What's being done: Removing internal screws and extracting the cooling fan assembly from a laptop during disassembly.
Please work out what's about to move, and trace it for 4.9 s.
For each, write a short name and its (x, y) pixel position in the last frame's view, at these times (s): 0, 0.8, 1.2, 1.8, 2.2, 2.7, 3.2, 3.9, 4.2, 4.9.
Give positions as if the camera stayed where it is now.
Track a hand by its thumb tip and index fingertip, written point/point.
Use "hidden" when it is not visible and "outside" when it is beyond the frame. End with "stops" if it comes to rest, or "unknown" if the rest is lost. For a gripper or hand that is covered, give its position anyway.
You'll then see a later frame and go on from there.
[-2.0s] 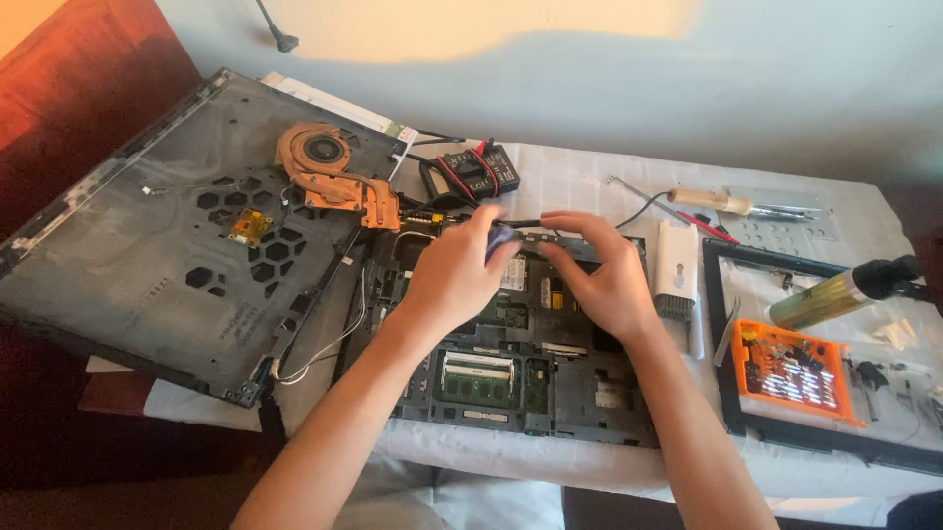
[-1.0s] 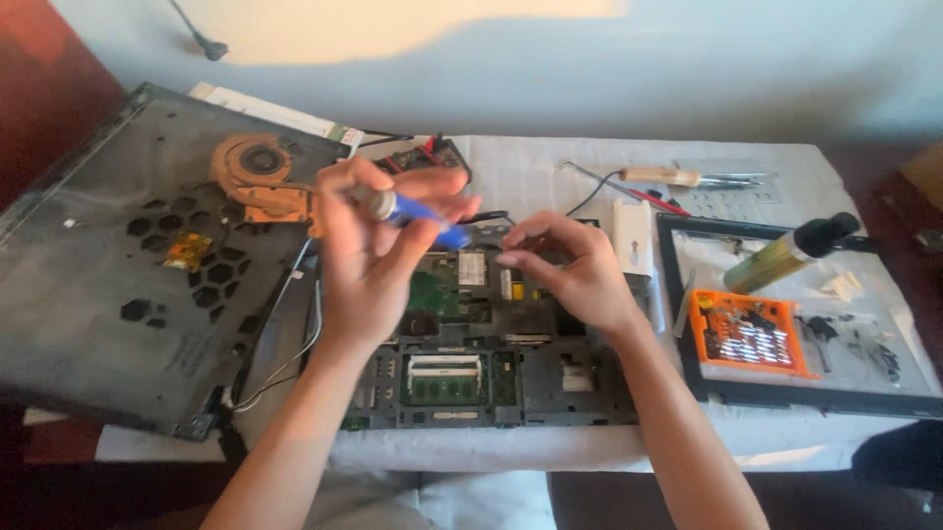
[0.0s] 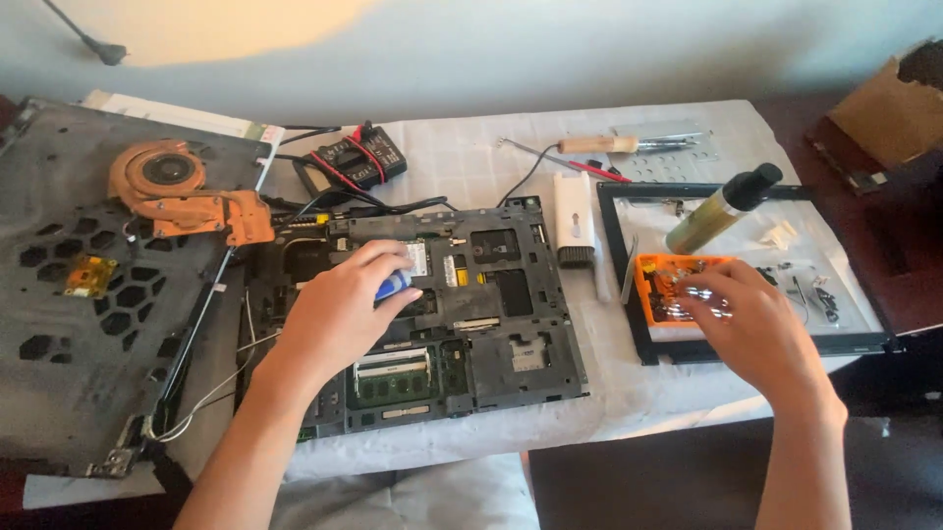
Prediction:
blue-handled screwdriver: (390, 286) (394, 288) (395, 288) (395, 288) (394, 288) (395, 290) (395, 290) (407, 275) (415, 278) (399, 312)
left hand: (413, 292)/(410, 270) (416, 294)/(414, 270) (417, 294)/(415, 270) (418, 293)/(416, 268) (418, 294)/(416, 270) (419, 295)/(417, 268) (418, 297)/(412, 276) (424, 284)/(423, 236) (426, 288)/(424, 239) (414, 314)/(416, 293)
right hand: (685, 300)/(683, 286) (670, 294)/(659, 289) (673, 295)/(661, 292) (674, 293)/(663, 292) (675, 292)/(673, 304) (669, 299)/(665, 298) (670, 305)/(661, 309) (667, 300)/(661, 305) (667, 304)/(655, 301) (679, 303)/(669, 294)

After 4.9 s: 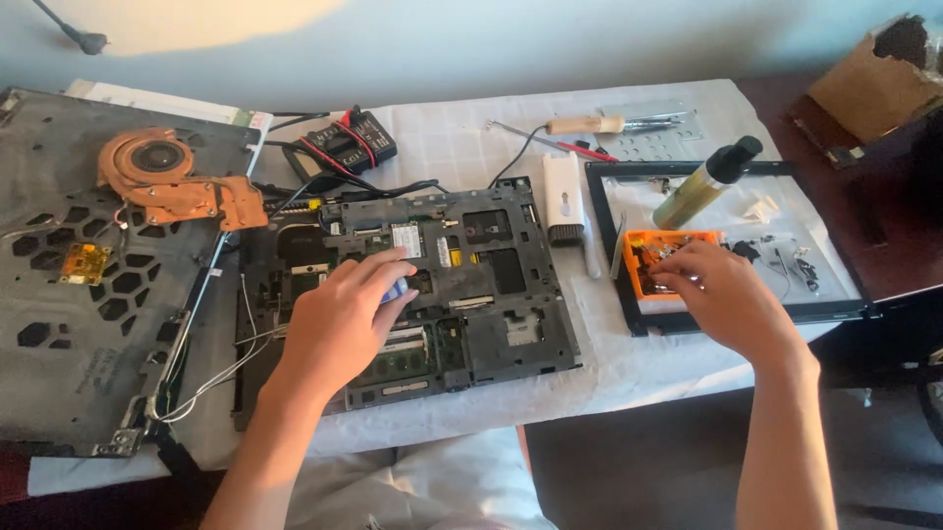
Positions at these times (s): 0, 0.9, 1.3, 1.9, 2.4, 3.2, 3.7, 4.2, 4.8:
blue-handled screwdriver: (393, 291) (400, 301) (404, 307) (479, 184) (501, 164) (520, 154) (504, 164) (497, 170) (490, 180)
copper heatsink and cooling fan assembly: (178, 187) (178, 187) (178, 187) (216, 195) (315, 149) (426, 207) (419, 222) (411, 229) (400, 238)
left hand: (408, 293)/(410, 273) (445, 325)/(445, 313) (390, 355)/(411, 328) (203, 226)/(206, 160) (298, 188)/(337, 163) (344, 253)/(306, 192) (299, 266)/(280, 241) (289, 250)/(271, 220) (306, 267)/(301, 226)
right hand: (665, 276)/(655, 268) (584, 281)/(580, 244) (431, 304)/(380, 279) (430, 164)/(428, 167) (459, 144)/(446, 154) (469, 150)/(463, 169) (455, 159)/(452, 180) (446, 167)/(439, 181) (437, 179)/(427, 191)

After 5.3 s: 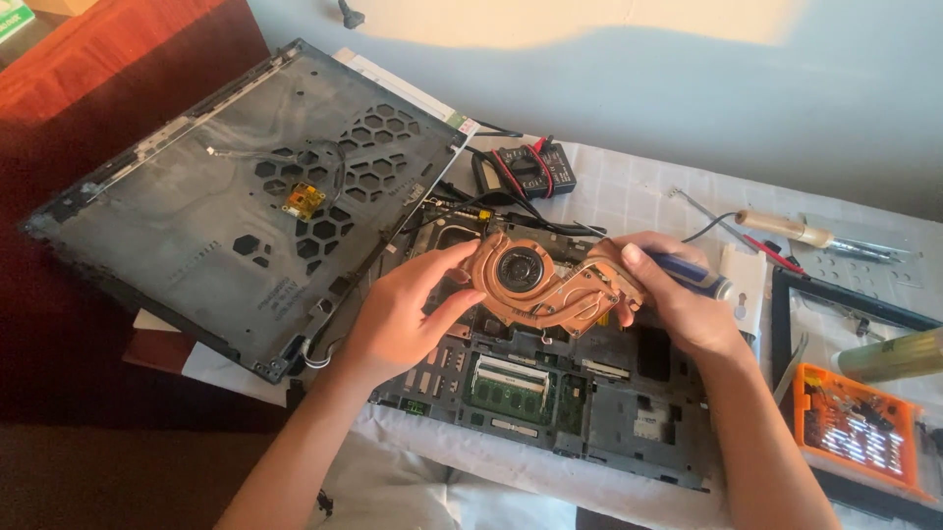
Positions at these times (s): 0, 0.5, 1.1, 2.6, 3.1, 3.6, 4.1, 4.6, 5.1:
blue-handled screwdriver: (678, 268) (679, 268) (677, 268) (671, 258) (670, 263) (677, 264) (687, 257) (700, 254) (698, 252)
copper heatsink and cooling fan assembly: (553, 287) (553, 293) (553, 293) (551, 274) (540, 262) (543, 263) (550, 252) (560, 244) (559, 241)
left hand: (474, 294)/(478, 244) (482, 309)/(482, 254) (480, 310)/(482, 252) (464, 285)/(475, 291) (455, 292)/(463, 315) (460, 292)/(461, 321) (450, 278)/(462, 247) (431, 268)/(461, 254) (455, 262)/(456, 236)
right hand: (621, 250)/(603, 251) (620, 253)/(606, 255) (621, 250)/(604, 253) (622, 296)/(625, 218) (621, 294)/(629, 221) (614, 292)/(624, 212) (622, 266)/(648, 224) (633, 255)/(658, 214) (631, 252)/(656, 210)

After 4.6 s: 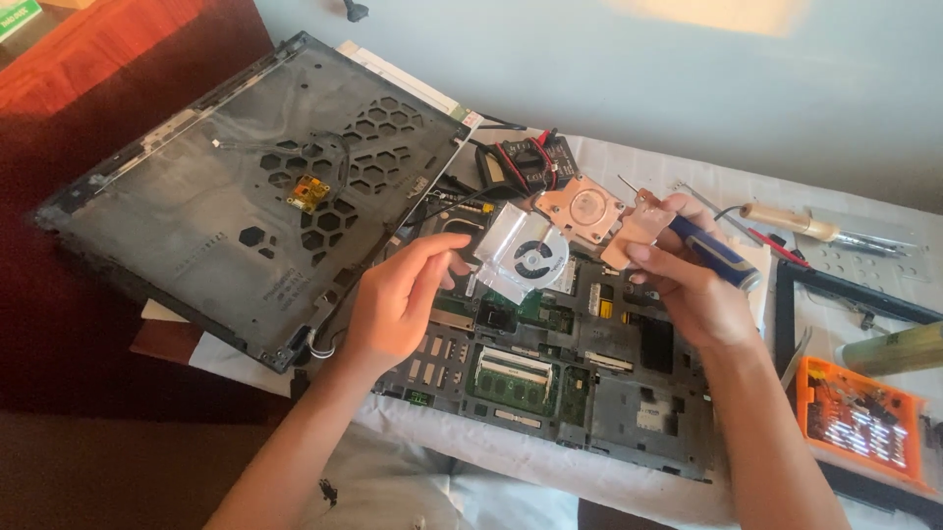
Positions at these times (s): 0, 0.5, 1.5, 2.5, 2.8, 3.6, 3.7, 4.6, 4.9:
blue-handled screwdriver: (706, 246) (704, 244) (755, 236) (776, 238) (777, 240) (777, 239) (777, 239) (751, 244) (739, 246)
copper heatsink and cooling fan assembly: (566, 236) (564, 233) (614, 214) (636, 201) (636, 202) (638, 200) (637, 201) (607, 233) (598, 239)
left hand: (437, 260)/(466, 246) (460, 254)/(461, 228) (465, 231)/(479, 212) (477, 175)/(480, 168) (476, 193)/(486, 182) (489, 211)/(506, 215) (489, 218)/(506, 218) (526, 367)/(518, 264) (517, 334)/(492, 262)
right hand: (639, 248)/(663, 206) (637, 245)/(662, 202) (688, 224)/(711, 182) (709, 220)/(737, 176) (712, 220)/(737, 176) (713, 221)/(740, 176) (713, 221)/(738, 177) (685, 227)/(706, 179) (672, 237)/(691, 185)

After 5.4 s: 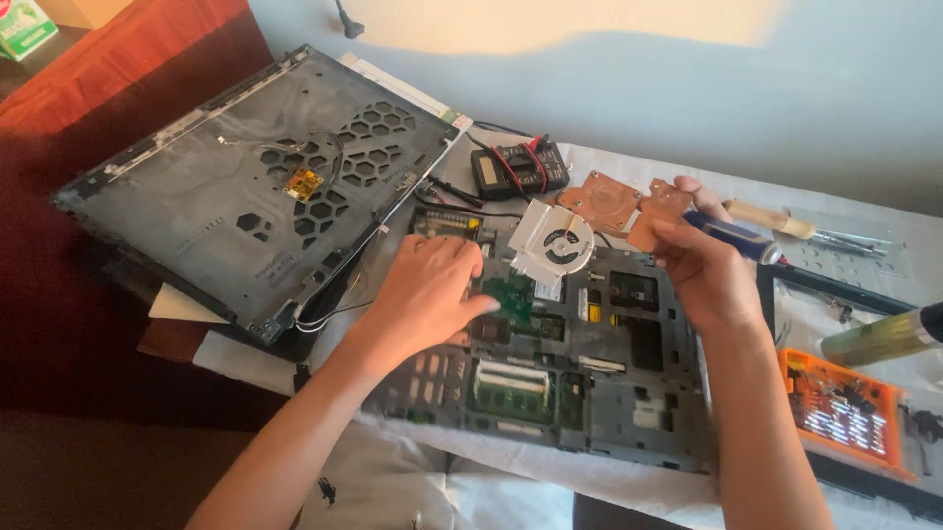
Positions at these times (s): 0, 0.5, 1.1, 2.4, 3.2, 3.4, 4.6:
blue-handled screwdriver: (725, 234) (672, 247) (657, 258) (629, 266) (623, 274) (636, 266) (604, 222)
copper heatsink and cooling fan assembly: (591, 225) (543, 234) (484, 285) (514, 261) (507, 258) (524, 253) (487, 261)
left hand: (486, 303)/(474, 277) (475, 254)/(468, 227) (447, 186)/(468, 187) (460, 230)/(456, 193) (490, 269)/(476, 195) (514, 263)/(468, 159) (468, 324)/(451, 233)
right hand: (663, 221)/(679, 177) (615, 265)/(624, 204) (609, 252)/(592, 222) (577, 296)/(567, 233) (572, 294)/(558, 247) (600, 266)/(569, 231) (554, 229)/(561, 230)

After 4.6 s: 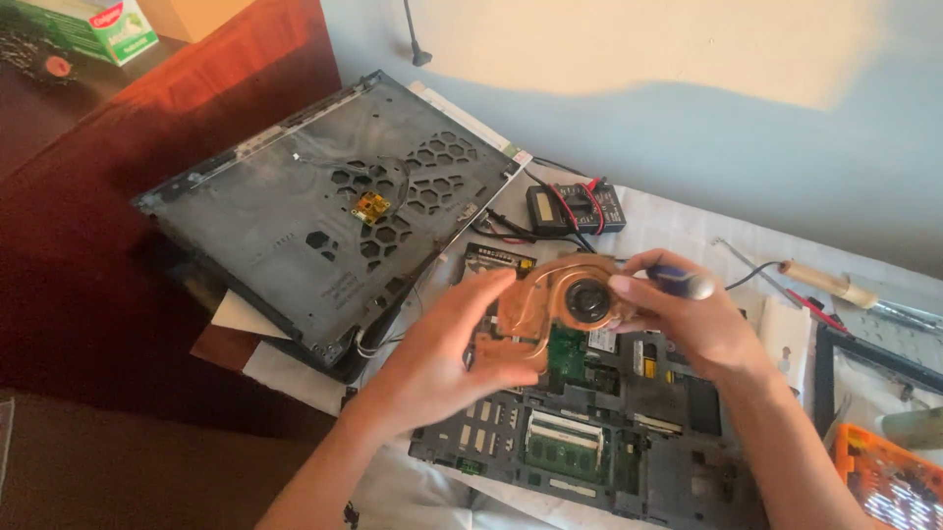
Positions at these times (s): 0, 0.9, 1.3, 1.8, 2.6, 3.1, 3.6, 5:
blue-handled screwdriver: (670, 278) (628, 302) (626, 308) (618, 317) (707, 287) (652, 307) (677, 294) (648, 309)
copper heatsink and cooling fan assembly: (548, 306) (516, 304) (494, 306) (491, 304) (549, 279) (552, 262) (564, 260) (597, 362)
left hand: (532, 372)/(517, 275) (514, 367)/(515, 275) (495, 366)/(494, 286) (485, 353)/(487, 275) (484, 292)/(533, 269) (502, 298)/(531, 252) (518, 301)/(542, 259) (536, 402)/(584, 316)
right hand: (616, 279)/(622, 281) (577, 310)/(585, 265) (580, 308)/(582, 271) (571, 325)/(573, 280) (678, 290)/(671, 229) (600, 316)/(591, 284) (623, 306)/(622, 258) (624, 324)/(575, 273)

